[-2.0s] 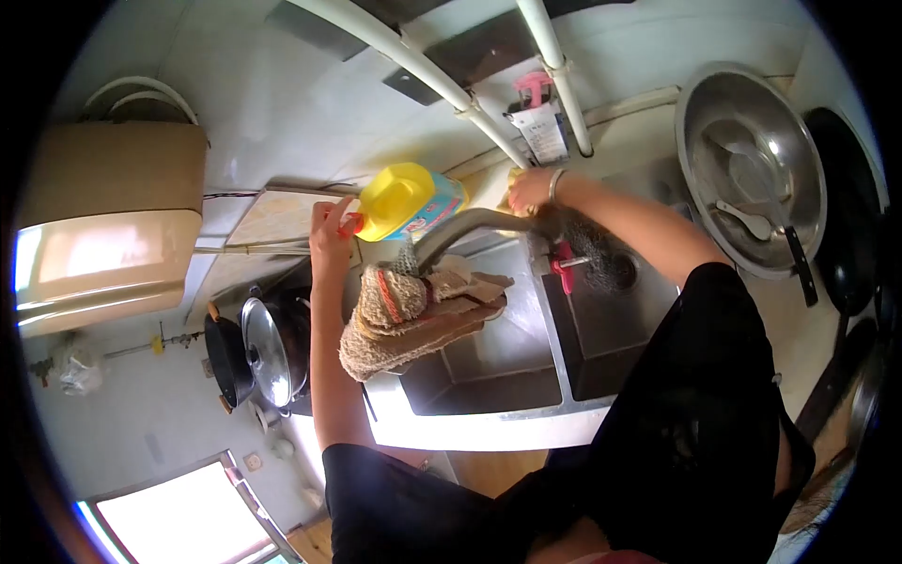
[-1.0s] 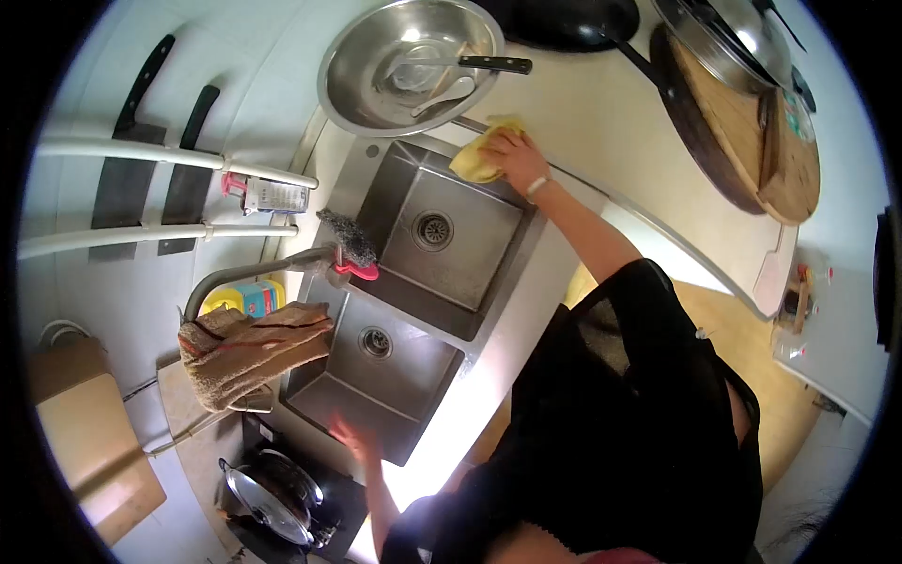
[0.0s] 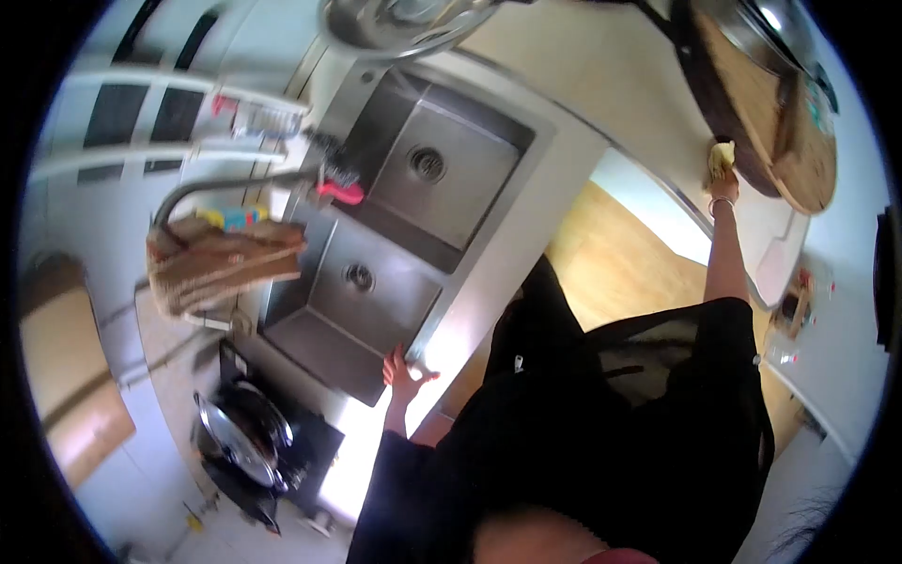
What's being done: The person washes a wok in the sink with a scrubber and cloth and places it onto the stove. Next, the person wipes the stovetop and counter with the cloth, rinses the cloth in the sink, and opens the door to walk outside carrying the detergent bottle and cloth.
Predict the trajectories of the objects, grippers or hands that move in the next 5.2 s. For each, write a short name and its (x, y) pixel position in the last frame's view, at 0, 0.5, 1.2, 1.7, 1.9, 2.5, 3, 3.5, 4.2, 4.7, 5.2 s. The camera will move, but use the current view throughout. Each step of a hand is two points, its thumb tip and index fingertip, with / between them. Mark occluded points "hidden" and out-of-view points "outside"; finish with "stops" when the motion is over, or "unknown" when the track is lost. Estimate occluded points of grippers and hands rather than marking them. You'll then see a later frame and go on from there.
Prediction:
yellow cloth: (720, 159) (470, 259) (387, 418) (436, 386) (396, 294) (426, 251) (443, 228) (489, 155) (404, 112) (430, 103) (431, 144)
left hand: (439, 377)/(397, 345) (435, 373)/(400, 347) (403, 444)/(405, 439) (403, 415)/(382, 430) (385, 366)/(367, 362) (391, 325)/(395, 330) stops
right hand: (714, 166)/(720, 158) (503, 263)/(477, 253) (406, 431)/(396, 436) (440, 383)/(433, 387) (401, 300)/(382, 287) (424, 129)/(431, 118) (455, 222)/(441, 223) (481, 159)/(481, 152) (410, 129)/(405, 123) (417, 123)/(409, 116) (417, 127)/(410, 115)

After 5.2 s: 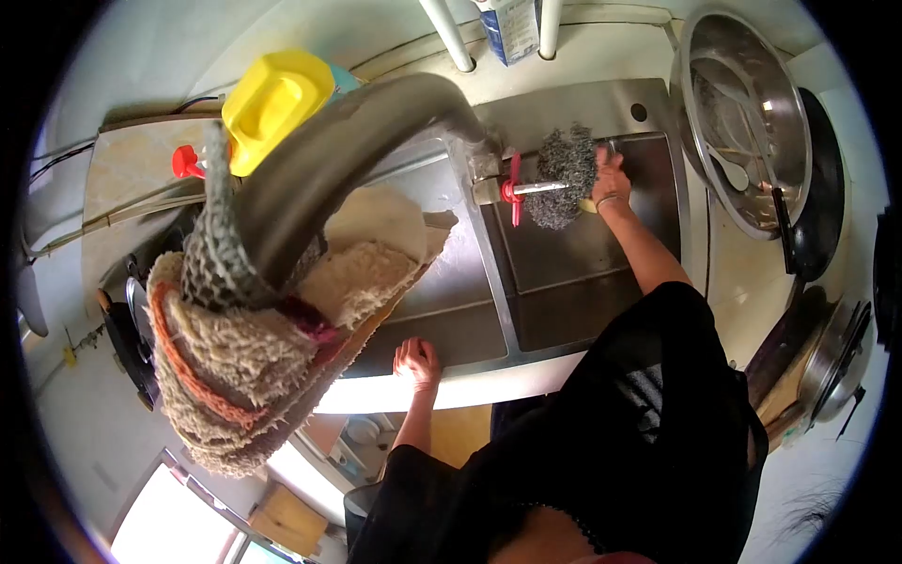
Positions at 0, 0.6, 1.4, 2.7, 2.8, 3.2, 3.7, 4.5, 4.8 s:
yellow cloth: (592, 202) (592, 149) (604, 167) (544, 228) (539, 204) (517, 198) (524, 297) (640, 268) (536, 326)
right hand: (598, 176)/(601, 156) (589, 158)/(602, 144) (591, 183)/(593, 173) (567, 211)/(582, 216) (562, 177)/(572, 178) (533, 207)/(523, 187) (523, 308)/(513, 300) (641, 262)/(641, 255) (538, 333)/(532, 300)

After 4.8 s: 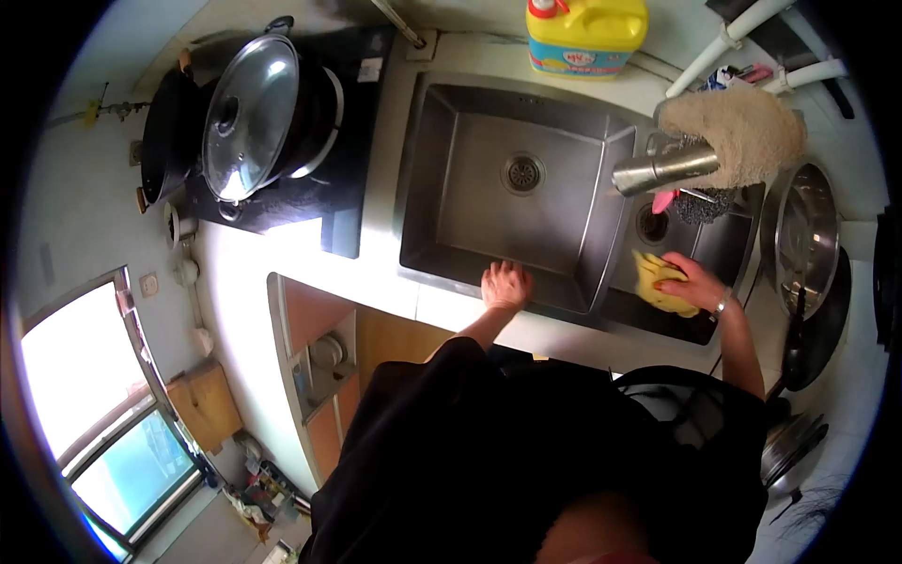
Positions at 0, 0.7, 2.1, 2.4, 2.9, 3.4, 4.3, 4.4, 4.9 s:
yellow cloth: (658, 283) (530, 198) (525, 188) (532, 185) (546, 189) (526, 192) (547, 196) (539, 202) (539, 197)
left hand: (524, 274)/(516, 271) (527, 204)/(528, 188) (509, 175)/(512, 174) (519, 184)/(513, 175) (517, 191)/(522, 186) (517, 189)/(515, 190) (534, 182)/(548, 185) (532, 176)/(548, 180) (526, 174)/(536, 176)
right hand: (661, 287)/(660, 264) (556, 183)/(553, 180) (670, 198)/(687, 185) (638, 209)/(651, 193) (556, 193)/(533, 204) (529, 181)/(532, 187) (543, 167)/(545, 178) (538, 180)/(541, 182) (546, 171)/(540, 175)

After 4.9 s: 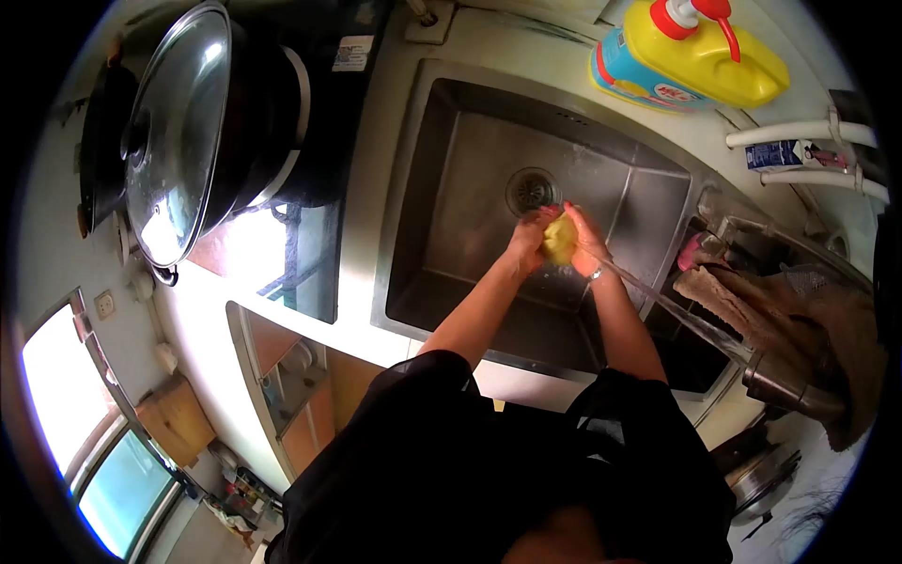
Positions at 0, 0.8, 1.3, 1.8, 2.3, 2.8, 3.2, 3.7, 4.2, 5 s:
yellow cloth: (560, 238) (560, 237) (560, 235) (550, 228) (550, 222) (562, 247) (555, 240) (555, 231) (544, 224) (549, 221)
left hand: (547, 207)/(558, 209) (577, 223)/(569, 224) (545, 226)/(553, 229) (531, 204)/(547, 207) (514, 214)/(515, 215) (557, 226)/(572, 229) (556, 228)/(573, 231) (557, 226)/(574, 226) (522, 219)/(538, 218) (533, 220)/(548, 219)
right hand: (573, 208)/(563, 210) (558, 228)/(562, 229) (563, 220)/(562, 219) (568, 243)/(580, 221) (601, 222)/(598, 226) (576, 209)/(578, 214) (577, 198)/(573, 213) (576, 206)/(574, 215) (579, 246)/(588, 232) (565, 227)/(563, 222)

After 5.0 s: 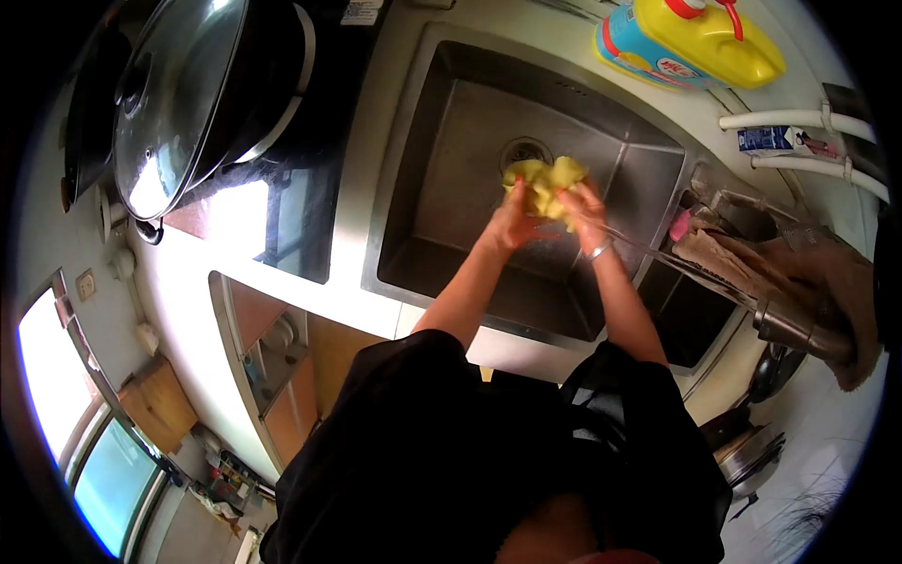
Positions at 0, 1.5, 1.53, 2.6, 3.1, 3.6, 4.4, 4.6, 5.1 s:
yellow cloth: (545, 186) hidden hidden (551, 184) (527, 176) (540, 175) (582, 210) (586, 218) (562, 203)
left hand: (529, 184)/(543, 185) (542, 181)/(558, 185) (542, 185)/(559, 189) (549, 168)/(561, 172) (527, 175)/(529, 183) (482, 154)/(487, 155) (567, 178)/(571, 185) (568, 175)/(572, 182) (562, 172)/(581, 187)
right hand: (562, 192)/(559, 187) (535, 190)/(536, 202) (547, 179)/(546, 193) (540, 191)/(548, 179) (546, 173)/(540, 182) (574, 170)/(562, 148) (622, 187)/(605, 181) (630, 194)/(613, 191) (561, 225)/(571, 227)

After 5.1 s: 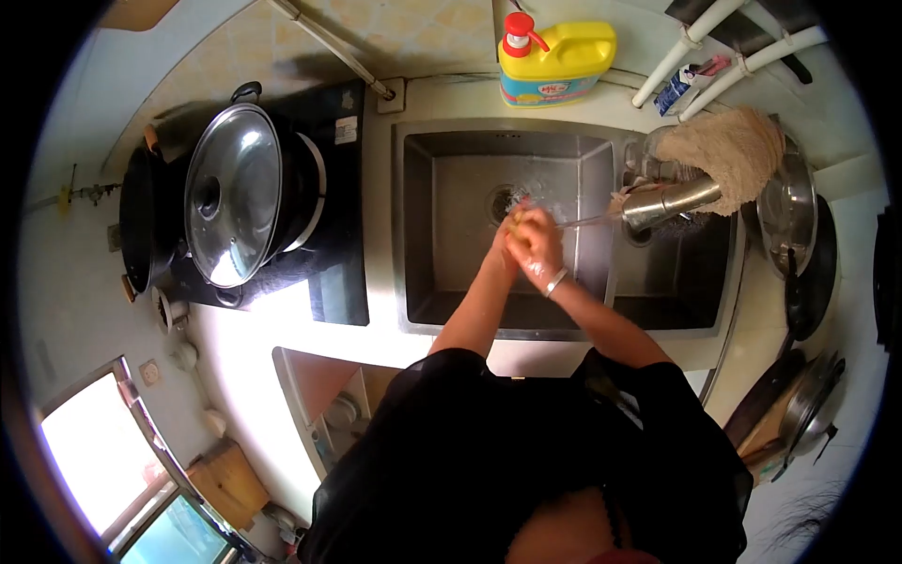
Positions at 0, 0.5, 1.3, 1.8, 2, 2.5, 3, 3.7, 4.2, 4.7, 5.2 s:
yellow cloth: (517, 221) (544, 238) (532, 225) (526, 234) (527, 225) (540, 231) (539, 229) (537, 225) (515, 215) (531, 221) (546, 227)
left hand: (517, 200)/(534, 205) (537, 209)/(548, 210) (509, 212)/(517, 218) (527, 217)/(528, 216) (510, 201)/(516, 205) (523, 214)/(538, 219) (518, 214)/(530, 217) (520, 205)/(533, 209) (495, 205)/(498, 207) (508, 210)/(524, 208) (529, 207)/(540, 208)
right hand: (512, 234)/(521, 233) (542, 200)/(544, 207) (545, 192)/(545, 207) (540, 232)/(548, 227) (551, 239)/(551, 231) (537, 214)/(540, 226) (521, 211)/(524, 221) (532, 199)/(537, 209) (529, 200)/(528, 204) (511, 209)/(522, 220) (536, 193)/(538, 205)

